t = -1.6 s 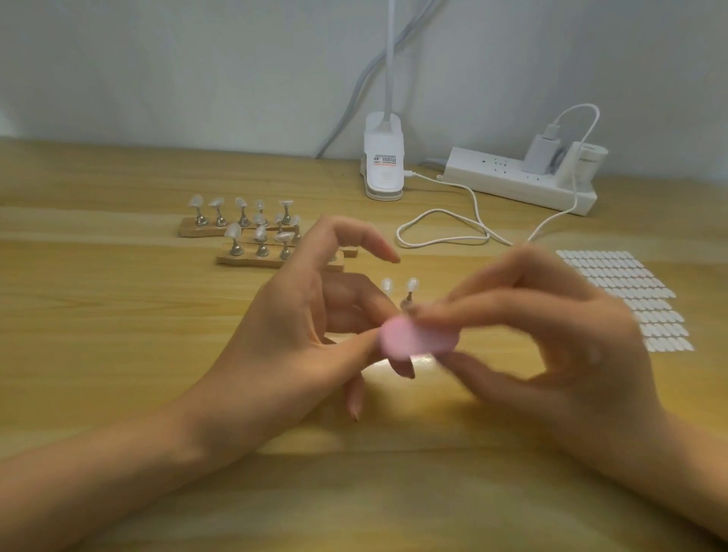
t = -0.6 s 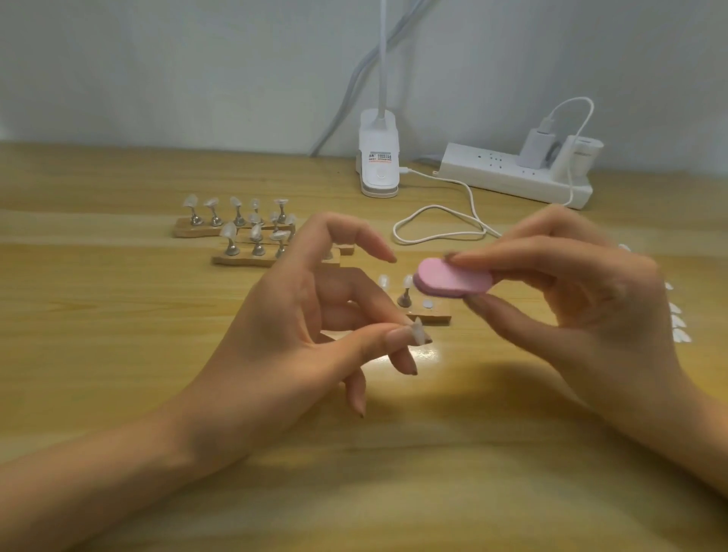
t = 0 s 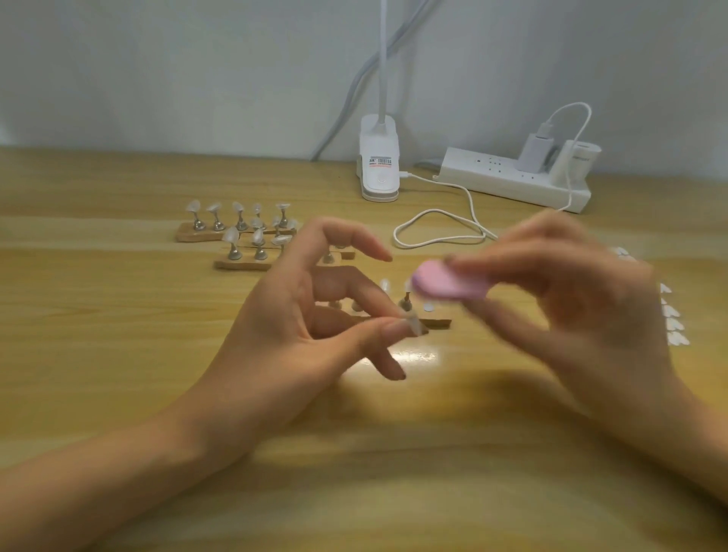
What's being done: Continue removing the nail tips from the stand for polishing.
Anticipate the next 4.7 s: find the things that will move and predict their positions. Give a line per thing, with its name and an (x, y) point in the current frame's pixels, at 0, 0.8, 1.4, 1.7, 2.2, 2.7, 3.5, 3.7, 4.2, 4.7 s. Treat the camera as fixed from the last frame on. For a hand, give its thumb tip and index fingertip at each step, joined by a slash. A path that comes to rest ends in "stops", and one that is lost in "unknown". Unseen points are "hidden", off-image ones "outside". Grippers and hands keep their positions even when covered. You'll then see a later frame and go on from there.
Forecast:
pink oval nail buffer: (449, 281) (435, 324) (415, 352) (442, 299) (416, 350) (434, 299) (440, 305) (425, 335) (445, 300) (441, 314)
clear nail tip on metal holder: (413, 324) hidden hidden (419, 327) (418, 328) (416, 329) (416, 338) (416, 335) (416, 329) (420, 345)
left hand: (418, 321)/(393, 253) (427, 335)/(397, 233) (430, 337)/(396, 242) (428, 334)/(395, 242) (435, 335)/(402, 246) (428, 327)/(400, 250) (432, 331)/(397, 248) (431, 324)/(396, 241) (430, 330)/(395, 239) (422, 346)/(402, 252)
right hand: (458, 309)/(455, 266) (454, 327)/(443, 284) (441, 331)/(432, 294) (445, 325)/(440, 284) (442, 329)/(434, 286) (441, 325)/(433, 281) (453, 315)/(449, 263) (447, 327)/(441, 279) (446, 329)/(440, 282) (451, 331)/(444, 288)

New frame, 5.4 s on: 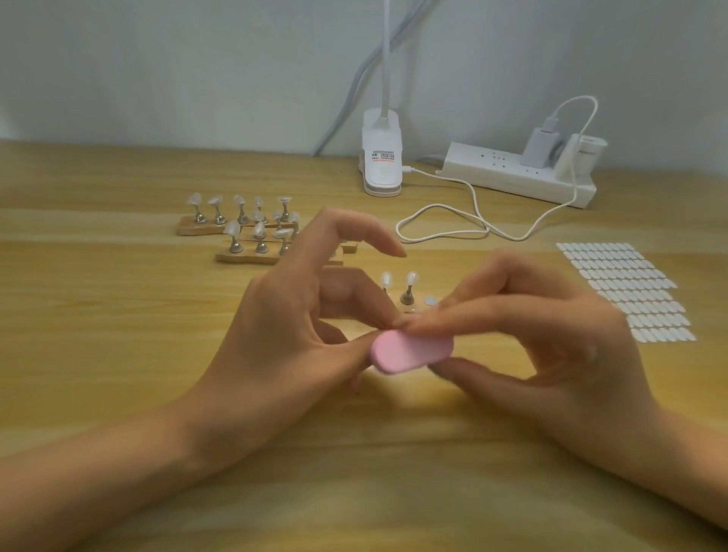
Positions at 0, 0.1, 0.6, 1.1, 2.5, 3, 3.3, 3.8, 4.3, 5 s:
pink oval nail buffer: (412, 349) (434, 304) (421, 326) (422, 315) (464, 287) (476, 286) (502, 239) (475, 267) (462, 273) (468, 274)
clear nail tip on metal holder: (416, 332) (415, 331) hidden hidden (405, 303) (452, 249) (467, 258) hidden hidden hidden
left hand: (425, 329)/(401, 243) (423, 327)/(400, 244) (427, 328)/(401, 253) (426, 324)/(399, 256) (418, 309)/(407, 223) (462, 249)/(459, 148) (485, 266)/(474, 166) (477, 283)/(451, 185) (483, 288)/(454, 198) (490, 285)/(463, 195)
right hand: (439, 334)/(427, 291) (443, 325)/(432, 281) (441, 328)/(430, 286) (439, 326)/(428, 285) (483, 292)/(461, 261) (487, 298)/(472, 277) (506, 261)/(499, 232) (494, 277)/(484, 238) (483, 274)/(479, 240) (488, 279)/(480, 248)

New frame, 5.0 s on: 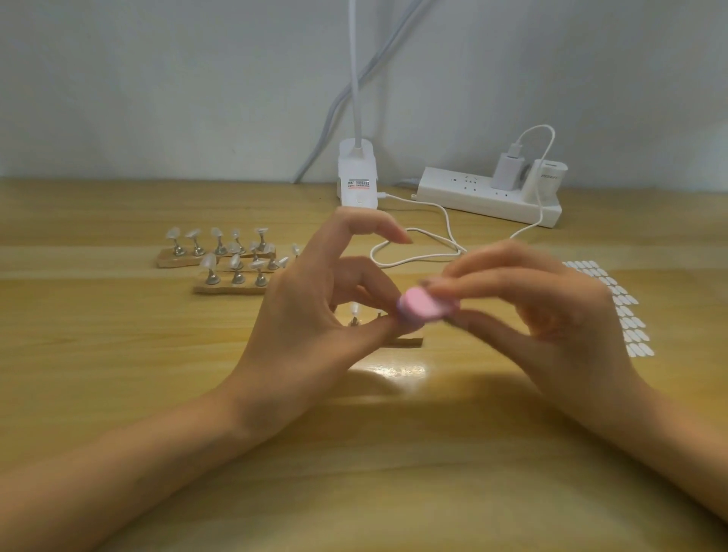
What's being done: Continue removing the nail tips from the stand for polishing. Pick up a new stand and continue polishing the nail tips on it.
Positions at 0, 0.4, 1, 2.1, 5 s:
pink oval nail buffer: (427, 304) (418, 322) (436, 291) (461, 260) (473, 346)
left hand: (444, 315)/(415, 232) (446, 316)/(417, 233) (441, 314)/(413, 230) (431, 330)/(460, 233) (527, 207)/(527, 236)
right hand: (445, 307)/(435, 279) (443, 311)/(433, 282) (454, 294)/(446, 263) (474, 275)/(463, 249) (638, 222)/(626, 216)

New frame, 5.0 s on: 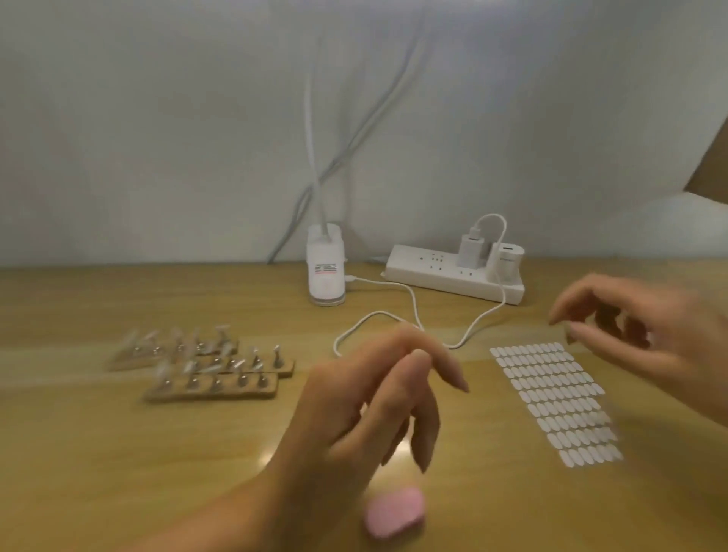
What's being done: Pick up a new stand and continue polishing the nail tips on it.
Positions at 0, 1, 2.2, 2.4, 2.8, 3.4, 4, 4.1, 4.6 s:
pink oval nail buffer: (394, 512) (337, 436) (405, 507) (392, 490) (346, 498) (348, 467) (290, 533) (313, 492) (293, 532)
wooden nail tip stand: (213, 392) (319, 484) (331, 498) (323, 477) (299, 495) (301, 475) (252, 503) stops
clear nail tip on metal holder: (164, 376) (253, 467) (267, 463) (255, 458) outside (277, 457) (305, 494) (310, 502) (311, 501)
left hand: (442, 356)/(455, 368) (263, 504)/(262, 446) (281, 484)/(260, 485) (277, 477)/(254, 477) outside (285, 487)/(278, 476) (317, 533)/(302, 525) (317, 528)/(302, 523) (322, 540)/(300, 543)
right hand: (579, 325)/(567, 319) (351, 471)/(341, 400) (408, 496)/(397, 460) (370, 484)/(366, 518) (361, 500)/(332, 458) (356, 477)/(352, 442) (312, 506)/(298, 481) (316, 503)/(305, 473) (317, 500)/(303, 468)

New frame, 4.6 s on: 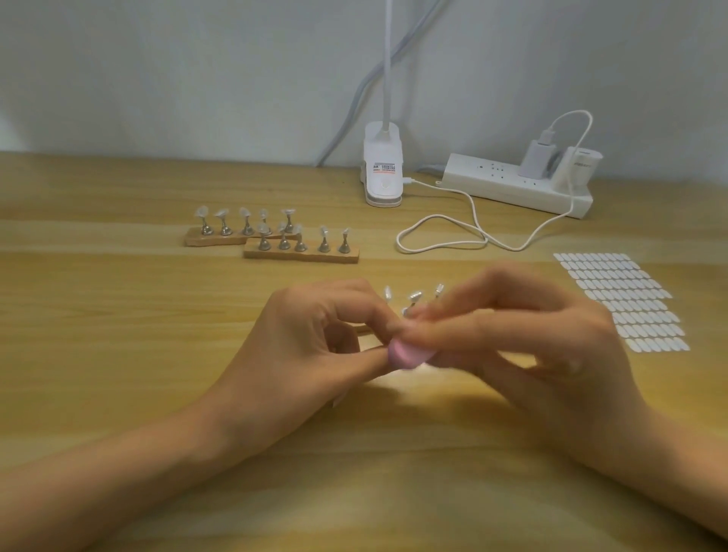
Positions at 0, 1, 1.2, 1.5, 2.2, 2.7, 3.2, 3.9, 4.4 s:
pink oval nail buffer: (412, 351) (433, 312) (436, 308) (414, 350) (426, 323) (412, 359) (430, 321) (416, 352) (472, 292)
clear nail tip on metal holder: (416, 338) (418, 337) (418, 333) (419, 339) (421, 353) (419, 348) (417, 342) (414, 333) (412, 326)
left hand: (431, 365)/(413, 364) (427, 356)/(405, 358) (427, 357)/(409, 356) (432, 361)/(413, 361) (427, 370)/(417, 368) (431, 354)/(414, 359) (423, 362)/(412, 362) (426, 363)/(411, 365) (419, 342)/(418, 336)
right hand: (427, 333)/(415, 304) (428, 327)/(420, 301) (429, 328)/(422, 299) (423, 334)/(411, 311) (431, 321)/(422, 291) (425, 340)/(414, 309) (435, 330)/(422, 301) (432, 334)/(419, 303) (475, 300)/(468, 254)

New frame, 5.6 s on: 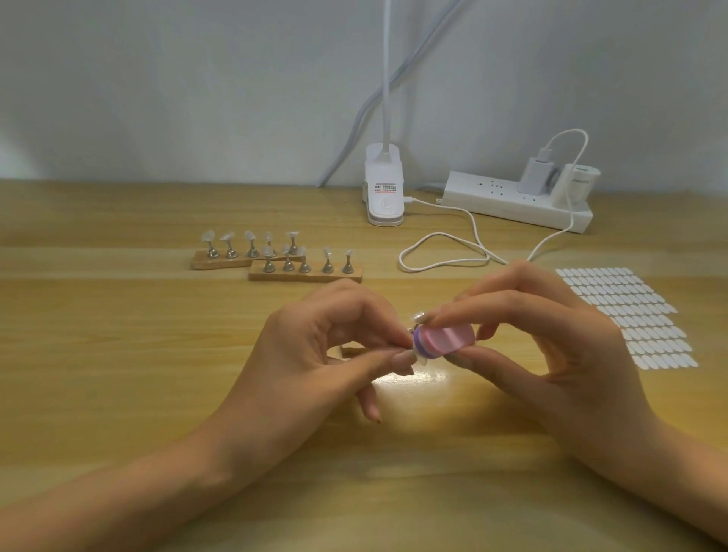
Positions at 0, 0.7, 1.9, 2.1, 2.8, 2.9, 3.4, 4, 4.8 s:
pink oval nail buffer: (444, 339) (420, 368) (406, 406) (409, 405) (437, 355) (448, 345) (446, 336) (430, 384) (435, 353)
clear nail tip on metal holder: (419, 354) hidden hidden hidden (427, 380) (430, 373) (425, 363) (425, 371) (426, 383)
left hand: (419, 363)/(413, 352) (434, 372)/(409, 371) (432, 390)/(412, 387) (438, 386)/(417, 386) (438, 396)/(414, 398) (439, 394)/(422, 397) (427, 386)/(414, 391) (424, 368)/(438, 374) (439, 391)/(431, 397)
right hand: (449, 344)/(435, 322) (438, 348)/(422, 326) (427, 371)/(409, 357) (432, 372)/(412, 356) (451, 350)/(436, 322) (455, 352)/(441, 319) (444, 352)/(432, 326) (442, 367)/(430, 335) (444, 349)/(433, 324)

